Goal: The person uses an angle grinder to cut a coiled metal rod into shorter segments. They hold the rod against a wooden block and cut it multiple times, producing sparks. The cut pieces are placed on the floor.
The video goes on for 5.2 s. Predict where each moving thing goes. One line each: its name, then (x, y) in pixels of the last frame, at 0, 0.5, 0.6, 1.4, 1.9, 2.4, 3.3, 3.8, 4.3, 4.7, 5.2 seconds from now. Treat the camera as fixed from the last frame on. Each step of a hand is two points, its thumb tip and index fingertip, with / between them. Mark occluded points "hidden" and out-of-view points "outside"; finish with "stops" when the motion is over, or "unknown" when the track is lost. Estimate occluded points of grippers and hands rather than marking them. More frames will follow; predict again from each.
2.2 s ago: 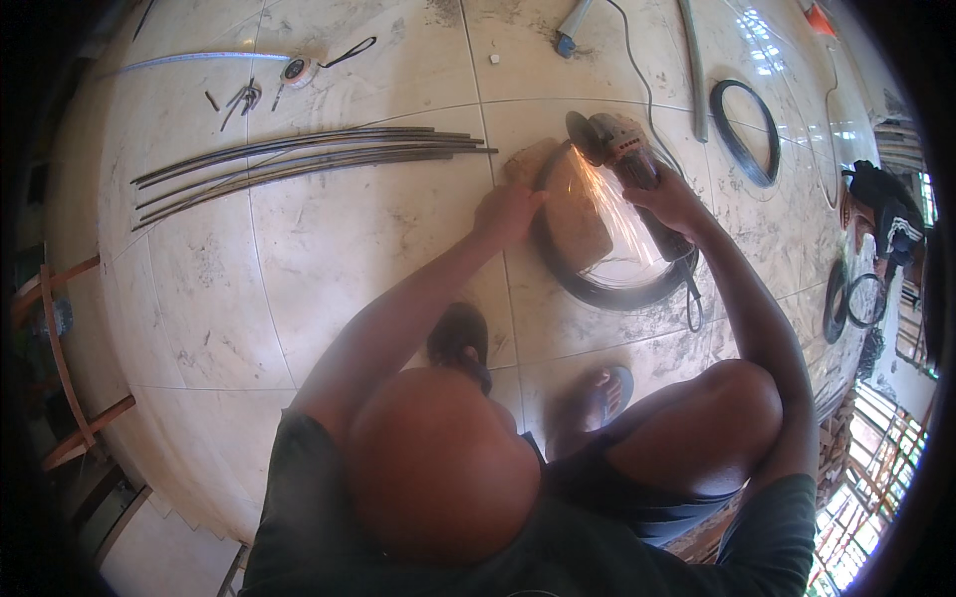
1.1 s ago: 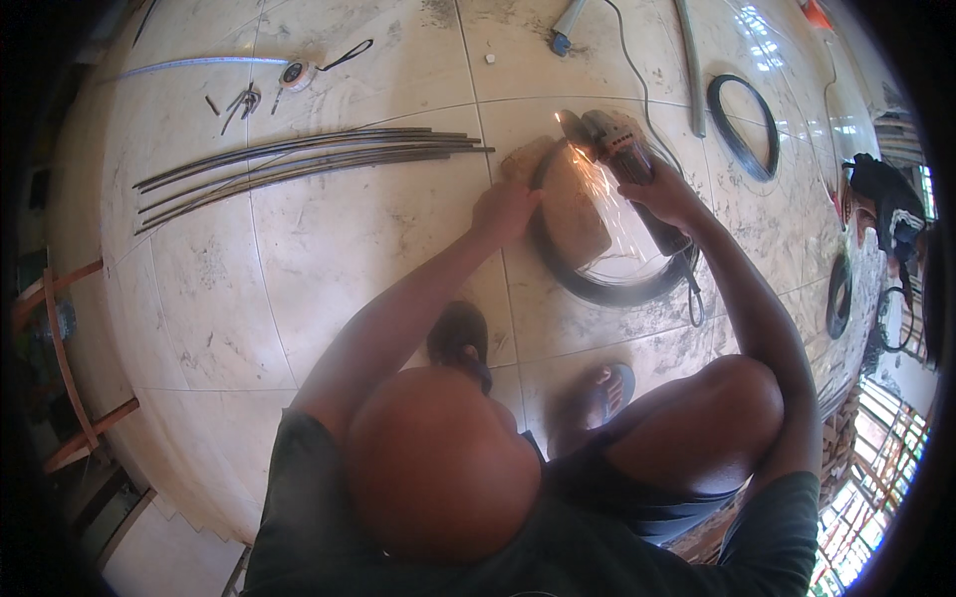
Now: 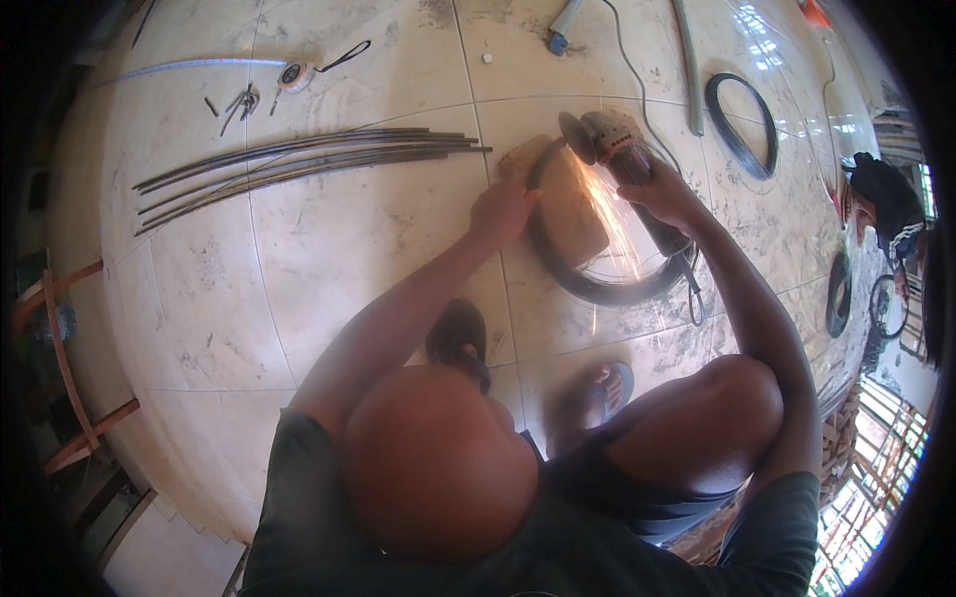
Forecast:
left hand: (538, 190)/(521, 211) (538, 215)/(524, 214) (543, 224)/(530, 218) stops

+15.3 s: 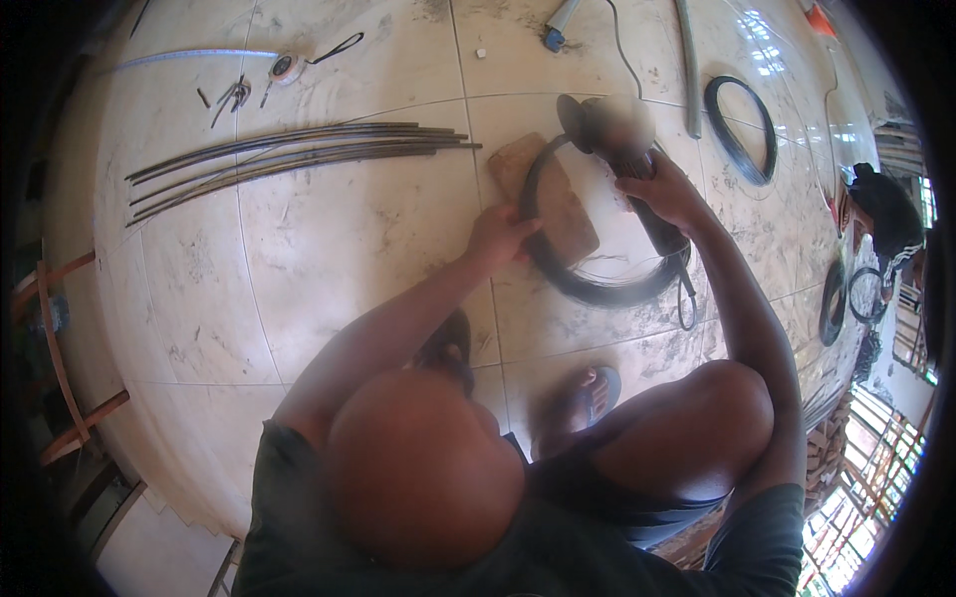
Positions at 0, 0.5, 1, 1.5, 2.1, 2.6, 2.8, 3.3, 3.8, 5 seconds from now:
corded angle grinder: (632, 164) (629, 157) (721, 159) (758, 180) (757, 183) (759, 187) (715, 180) (648, 173) (637, 172) (636, 166)
left hand: (540, 219)/(524, 228) (541, 214)/(525, 224) (540, 212)/(510, 198) (544, 178)/(527, 167) (589, 203)/(584, 212) (572, 182)/(569, 188) (550, 168)/(534, 158) (537, 201)/(515, 231) (544, 202)/(524, 235) (548, 203)/(525, 232)
right hand: (620, 184)/(629, 161) (619, 177)/(627, 156) (715, 173)/(712, 170) (750, 189)/(743, 192) (753, 201)/(742, 194) (753, 208)/(744, 200) (711, 203)/(706, 193) (637, 192)/(642, 177) (626, 192)/(638, 171) (625, 189)/(637, 168)

